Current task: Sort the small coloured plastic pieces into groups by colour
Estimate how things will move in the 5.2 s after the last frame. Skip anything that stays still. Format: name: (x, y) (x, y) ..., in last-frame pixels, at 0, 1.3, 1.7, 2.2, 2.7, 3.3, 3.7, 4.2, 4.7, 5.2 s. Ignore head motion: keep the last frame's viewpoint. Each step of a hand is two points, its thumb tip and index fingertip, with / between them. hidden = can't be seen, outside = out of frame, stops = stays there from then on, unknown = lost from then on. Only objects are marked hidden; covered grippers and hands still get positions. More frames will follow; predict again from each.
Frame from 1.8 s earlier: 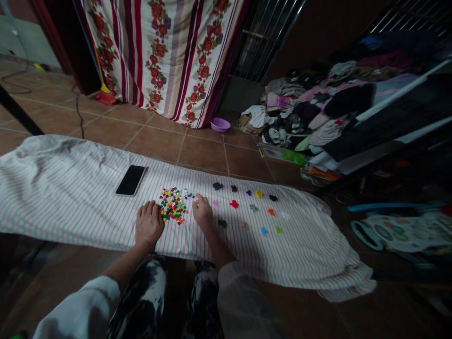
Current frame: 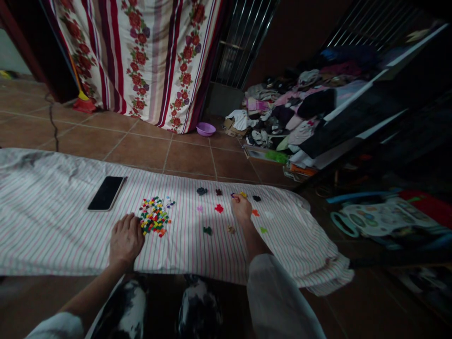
right hand: (235, 200)/(233, 197) (234, 197)/(233, 195) (233, 197)/(231, 194) (233, 197)/(231, 193) (229, 193)/(227, 190) (179, 211)/(174, 210) (168, 222)/(162, 221) (162, 213)/(158, 214) stops

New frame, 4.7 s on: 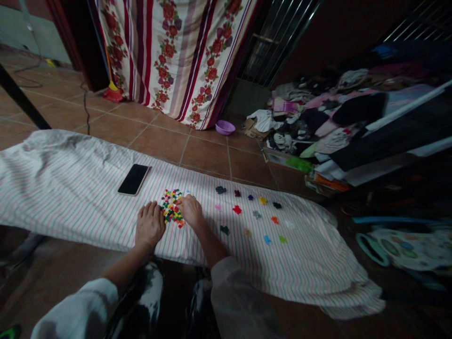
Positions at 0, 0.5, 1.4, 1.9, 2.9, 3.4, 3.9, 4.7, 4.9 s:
small green plastic piece: (177, 202) (179, 202) (211, 216) (228, 230) (227, 231) (227, 231) (226, 231) hidden hidden
left hand: (162, 214)/(162, 207) (162, 214)/(162, 208) (162, 214)/(160, 209) (159, 214)/(159, 209) (167, 236)/(157, 215) (170, 233)/(159, 214) (172, 232)/(160, 212) (166, 232)/(162, 214) (166, 231)/(162, 214)
right hand: (179, 206)/(178, 205) (182, 205)/(179, 204) (209, 219)/(206, 215) (232, 234)/(227, 228) (227, 239)/(224, 226) (230, 238)/(226, 228) (230, 240)/(226, 235) (200, 223)/(195, 219) (193, 213)/(189, 210)

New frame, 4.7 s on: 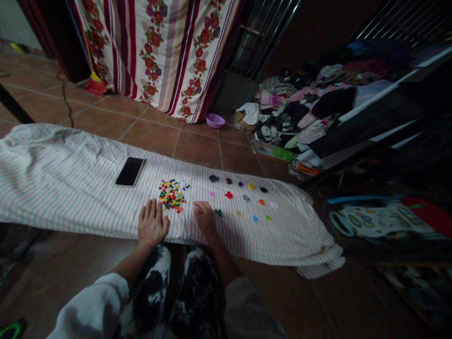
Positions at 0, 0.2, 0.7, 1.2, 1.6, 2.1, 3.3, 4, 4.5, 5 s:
small green plastic piece: hidden hidden (183, 196) (182, 198) (185, 199) (193, 203) (217, 212) (214, 214) (214, 215) hidden
right hand: (196, 208)/(192, 205) (190, 200)/(186, 198) (185, 199)/(181, 198) (185, 200)/(183, 199) (187, 199)/(187, 198) (196, 207)/(191, 205) (216, 213)/(214, 209) (212, 215)/(209, 212) (212, 214)/(211, 212) (218, 222)/(217, 209)

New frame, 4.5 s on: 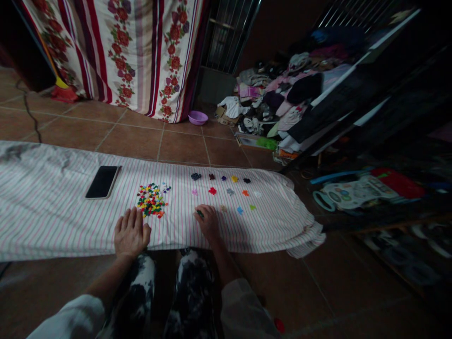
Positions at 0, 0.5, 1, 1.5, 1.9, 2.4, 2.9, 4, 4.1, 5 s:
right hand: (196, 212)/(195, 211) (204, 220)/(201, 207) (203, 216)/(202, 209) (207, 215)/(201, 210) (203, 215)/(201, 209) (199, 213)/(198, 205) (196, 212)/(195, 210) (225, 210)/(223, 207) (223, 208)/(221, 205) (222, 214)/(218, 208)

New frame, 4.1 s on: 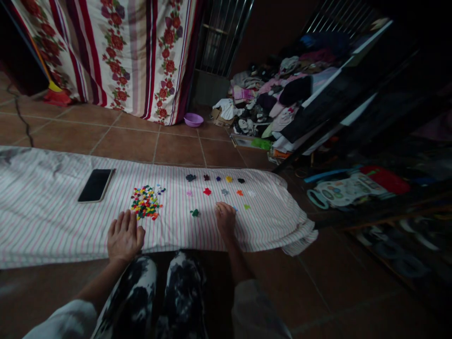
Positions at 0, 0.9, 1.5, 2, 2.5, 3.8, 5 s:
right hand: (218, 208)/(216, 205) (216, 214)/(213, 209) (229, 215)/(224, 209) (249, 209)/(245, 206) (248, 208)/(245, 207) (251, 207)/(250, 204) (236, 212)/(231, 209)

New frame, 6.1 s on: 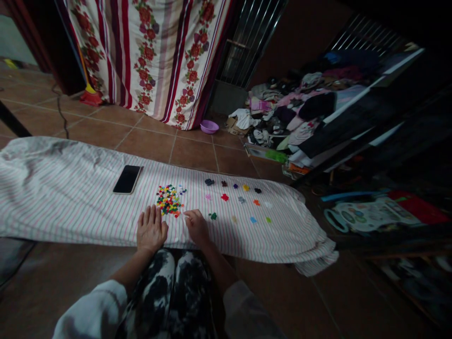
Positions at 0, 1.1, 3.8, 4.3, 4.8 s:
small orange plastic piece: hidden (179, 213) (188, 214) (241, 208) (262, 206)
right hand: (188, 219)/(182, 215) (182, 214)/(179, 209) (188, 213)/(187, 212) (241, 205)/(238, 205) (265, 209)/(262, 207)

